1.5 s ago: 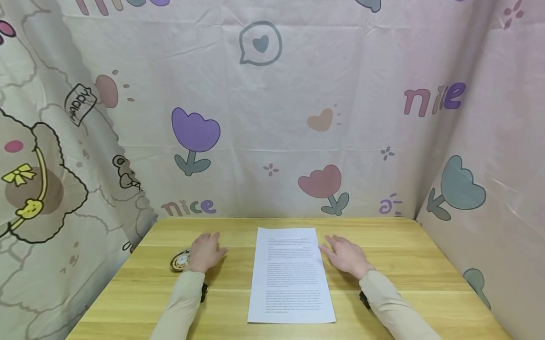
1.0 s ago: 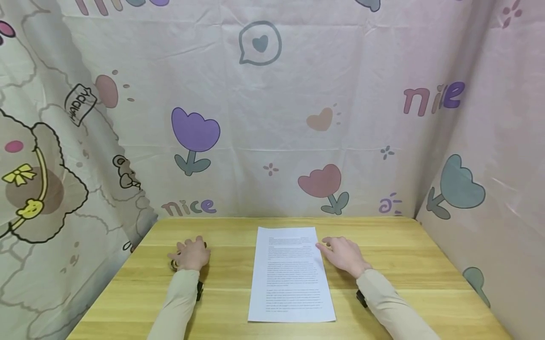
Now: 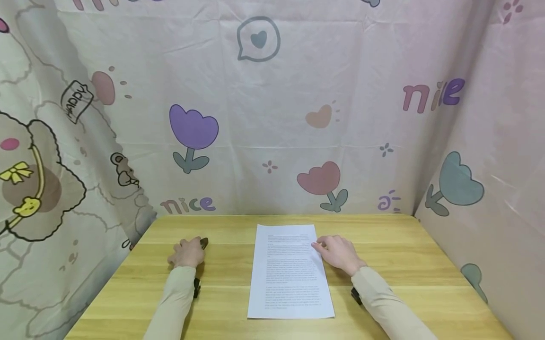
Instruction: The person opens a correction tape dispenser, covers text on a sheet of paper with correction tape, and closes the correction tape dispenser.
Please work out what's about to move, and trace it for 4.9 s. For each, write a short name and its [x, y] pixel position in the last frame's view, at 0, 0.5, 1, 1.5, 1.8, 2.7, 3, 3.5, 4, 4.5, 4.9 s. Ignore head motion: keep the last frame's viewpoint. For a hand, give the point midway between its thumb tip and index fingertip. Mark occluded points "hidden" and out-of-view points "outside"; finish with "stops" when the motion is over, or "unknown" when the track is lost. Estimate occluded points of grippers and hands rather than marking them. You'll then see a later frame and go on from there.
black and yellow correction tape dispenser: [187, 253] [203, 243] [225, 243] [237, 245] [247, 243] [276, 241] [285, 240] [288, 244] [289, 242] [291, 240] [293, 238]
small dark dispenser cap: [204, 242] [210, 234] [227, 230] [236, 227] [243, 223] [260, 227] [266, 233] [270, 239] [271, 239] [271, 237] [259, 234]
left hand: [192, 247] [202, 239] [223, 236] [237, 228] [243, 223] [265, 229] [271, 235] [272, 241] [272, 242] [270, 238] [264, 236]
right hand: [310, 246] [308, 247] [302, 249] [296, 250] [288, 252] [274, 245] [278, 237] [276, 242] [276, 243] [279, 239] [283, 237]

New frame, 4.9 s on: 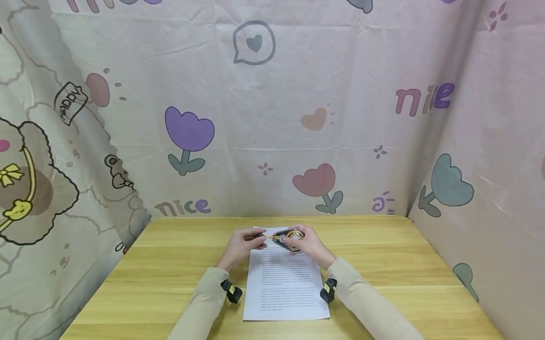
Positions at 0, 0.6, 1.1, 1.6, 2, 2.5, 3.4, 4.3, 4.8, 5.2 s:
small dark dispenser cap: [255, 236] [242, 240] [234, 244] hidden hidden hidden [213, 253] stops
left hand: [260, 238] [244, 242] [233, 249] [218, 255] [209, 256] [211, 254] [258, 263] [263, 271] stops
right hand: [279, 238] [285, 238] [283, 240] [282, 242] [283, 240] [284, 241] [278, 254] stops

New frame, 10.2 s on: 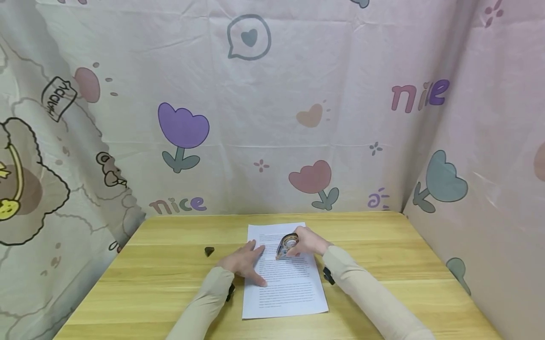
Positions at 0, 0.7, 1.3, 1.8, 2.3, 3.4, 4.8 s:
black and yellow correction tape dispenser: [287, 246] [289, 245] [292, 244] [293, 244] [296, 245] [302, 244] [307, 244]
right hand: [283, 255] [285, 254] [288, 254] [287, 250] [291, 253] [298, 254] [305, 255]

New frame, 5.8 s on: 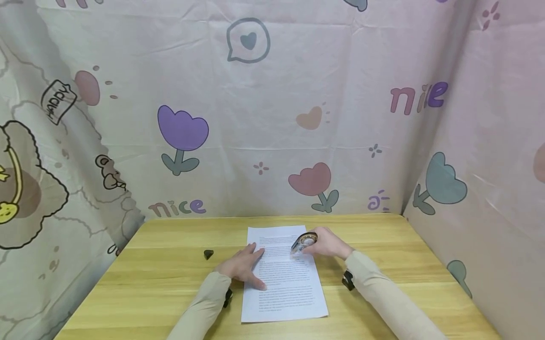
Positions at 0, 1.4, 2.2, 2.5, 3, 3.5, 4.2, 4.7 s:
black and yellow correction tape dispenser: [304, 242] [300, 239] [299, 239] [299, 240] [295, 238] [294, 238] [292, 232] [291, 233]
small dark dispenser cap: [208, 254] [215, 251] hidden hidden [217, 244] [229, 246] [243, 235] [253, 236]
left hand: [259, 271] [207, 254] [201, 256] [199, 255] [210, 253] [227, 252] [244, 237] [255, 239]
right hand: [298, 252] [293, 249] [293, 249] [292, 250] [287, 248] [284, 246] [282, 238] [282, 238]

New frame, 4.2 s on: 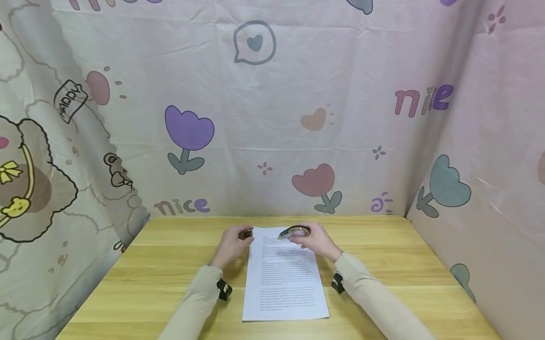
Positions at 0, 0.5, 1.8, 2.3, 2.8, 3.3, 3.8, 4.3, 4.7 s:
black and yellow correction tape dispenser: [295, 232] [294, 233] [289, 237] [287, 238] [285, 242] [279, 244] [274, 240] [262, 240] [249, 243]
small dark dispenser cap: [246, 234] [256, 235] [266, 238] [265, 239] [264, 236] [267, 228] [268, 221] [262, 219] [253, 224]
left hand: [247, 236] [258, 238] [268, 243] [268, 243] [268, 239] [264, 230] [267, 224] [256, 219] [252, 226]
right hand: [285, 238] [285, 238] [279, 241] [277, 243] [274, 244] [271, 245] [267, 242] [272, 245] [279, 244]

